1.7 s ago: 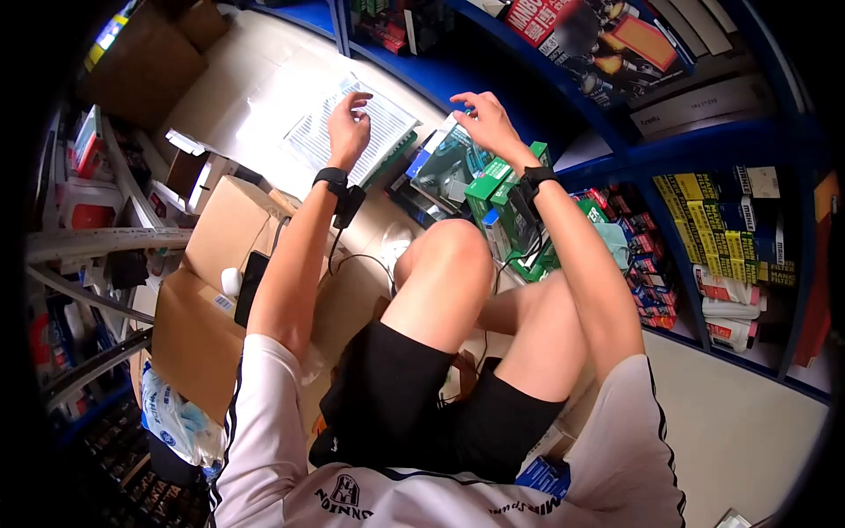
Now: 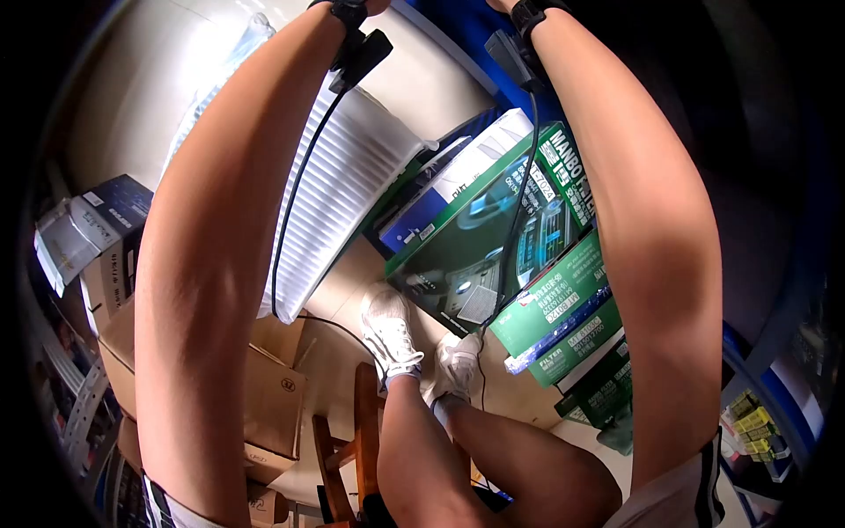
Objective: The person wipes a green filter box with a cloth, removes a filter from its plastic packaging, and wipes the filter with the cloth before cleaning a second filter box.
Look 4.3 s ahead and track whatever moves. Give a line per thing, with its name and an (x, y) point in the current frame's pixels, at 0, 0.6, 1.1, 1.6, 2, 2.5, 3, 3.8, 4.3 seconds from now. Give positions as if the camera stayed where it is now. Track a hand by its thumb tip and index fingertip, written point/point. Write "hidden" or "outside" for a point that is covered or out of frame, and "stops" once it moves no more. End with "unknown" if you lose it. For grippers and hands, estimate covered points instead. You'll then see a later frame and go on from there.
green filter box: hidden hidden hidden hidden outside (641, 254) outside outside hidden
teal cloth: (663, 368) (663, 368) (663, 368) (663, 368) (663, 368) (663, 368) (663, 368) (641, 360) (692, 409)

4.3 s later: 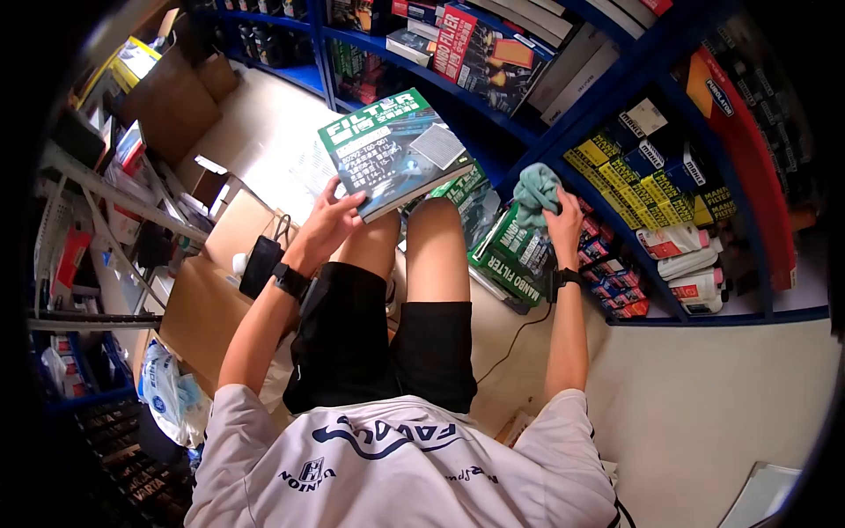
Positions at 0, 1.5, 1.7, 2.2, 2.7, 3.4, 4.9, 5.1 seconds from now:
green filter box: (395, 152) (424, 152) (423, 153) (414, 157) (416, 152) (426, 161) (420, 161) (415, 162)
teal cloth: (536, 193) (463, 167) (449, 166) (476, 162) (438, 176) (430, 164) (479, 148) (452, 148)
left hand: (360, 192)/(357, 169) (418, 180)/(407, 158) (412, 189)/(405, 161) (403, 189)/(396, 162) (403, 192)/(396, 161) (408, 201)/(401, 167) (400, 198)/(398, 160) (408, 197)/(401, 157)
right hand: (545, 208)/(557, 187) (444, 171)/(440, 133) (425, 181)/(416, 147) (457, 173)/(455, 152) (423, 188)/(416, 163) (415, 170)/(411, 147) (468, 151)/(461, 132) (442, 151)/(430, 132)

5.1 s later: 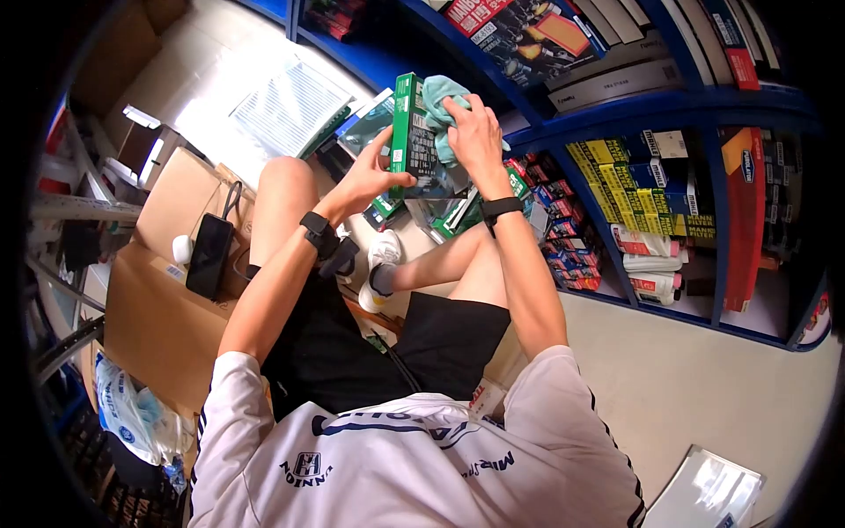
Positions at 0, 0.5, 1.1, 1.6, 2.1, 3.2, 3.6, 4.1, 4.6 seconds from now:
green filter box: (425, 137) (421, 126) (419, 133) (430, 154) (420, 152) (421, 135) (415, 131) (409, 128) (396, 109)
teal cloth: (445, 108) (429, 129) (427, 166) (442, 119) (424, 118) (467, 129) (466, 152) (444, 121) (433, 153)
left hand: (414, 182)/(403, 125) (410, 166)/(399, 117) (400, 137)/(395, 128) (410, 156)/(406, 137) (410, 173)/(398, 133) (398, 157)/(395, 117) (396, 154)/(396, 116) (399, 148)/(396, 115) (389, 128)/(374, 117)
right hand: (456, 126)/(447, 100) (447, 155)/(420, 138) (443, 201)/(423, 193) (465, 138)/(449, 128) (450, 134)/(432, 118) (488, 144)/(472, 131) (490, 168)/(473, 157) (468, 136)/(449, 122) (441, 184)/(434, 159)

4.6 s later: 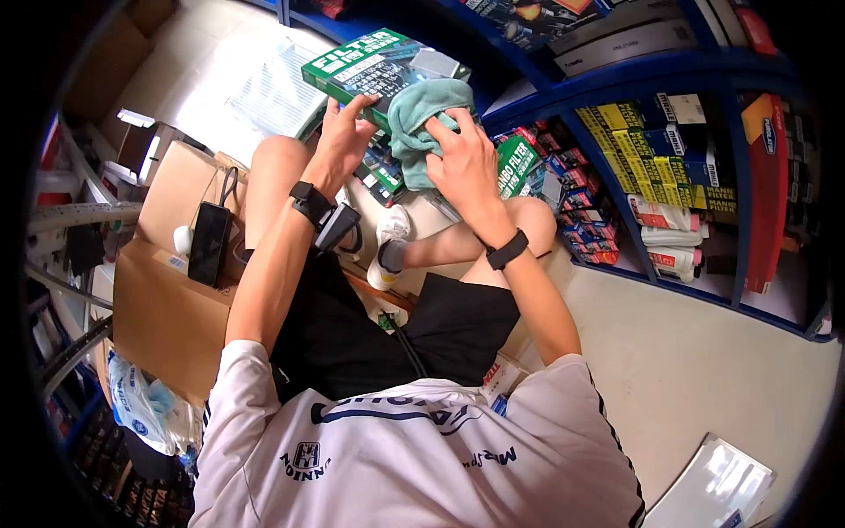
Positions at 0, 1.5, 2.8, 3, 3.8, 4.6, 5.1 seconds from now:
green filter box: (384, 77) (415, 97) (434, 128) (427, 129) (456, 116) (438, 95) (443, 94)
teal cloth: (425, 119) (463, 110) hidden hidden (466, 161) (447, 117) (447, 115)
left hand: (377, 97)/(361, 87) (412, 120)/(399, 85) (454, 129)/(437, 112) (441, 117)/(447, 112) (449, 150)/(444, 120) (413, 113)/(404, 94) (409, 113)/(404, 93)
right hand: (436, 152)/(427, 125) (484, 128)/(479, 98) (432, 123)/(447, 119) (441, 120)/(448, 120) (463, 100)/(470, 118) (455, 116)/(446, 82) (447, 115)/(430, 92)

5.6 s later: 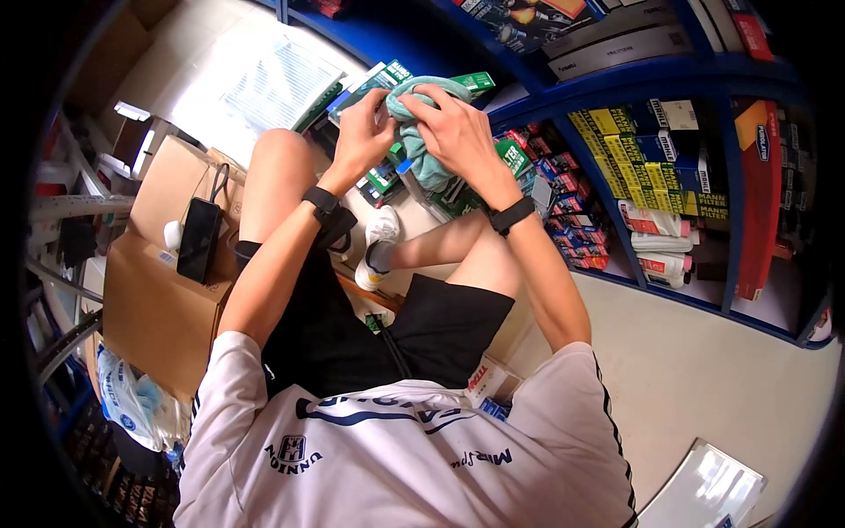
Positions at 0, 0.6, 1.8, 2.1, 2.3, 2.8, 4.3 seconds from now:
green filter box: (446, 95) (438, 100) (436, 105) (433, 106) (430, 101) (428, 102) (406, 94)
teal cloth: (422, 119) (478, 125) (454, 135) (462, 140) (468, 139) (490, 121) (419, 96)
left hand: (399, 115)/(394, 94) (402, 119)/(398, 99) (412, 122)/(411, 95) (419, 120)/(418, 91) (398, 101)/(388, 85) (394, 99)/(402, 105) (396, 112)/(394, 94)
right hand: (429, 118)/(412, 97) (491, 106)/(483, 88) (451, 115)/(446, 83) (459, 117)/(458, 88) (470, 119)/(473, 90) (471, 130)/(471, 99) (426, 135)/(421, 99)

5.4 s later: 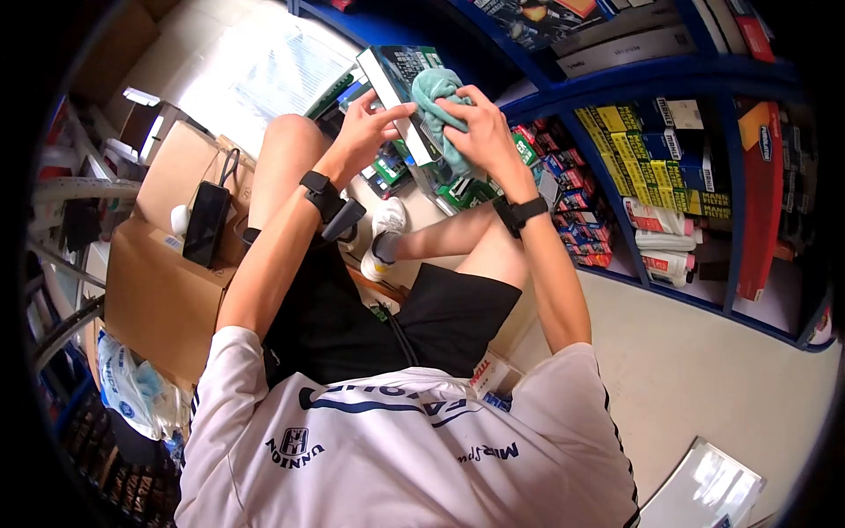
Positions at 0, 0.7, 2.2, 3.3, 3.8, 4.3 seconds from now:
green filter box: (412, 103) (434, 90) (425, 71) (421, 99) (428, 93) (423, 87)
teal cloth: (442, 111) (460, 104) (440, 106) (447, 121) (446, 121) (478, 98)
right hand: (450, 127)/(442, 101) (468, 126)/(469, 83) (448, 124)/(450, 85) (447, 127)/(452, 102) (447, 131)/(459, 96) (477, 100)/(493, 78)

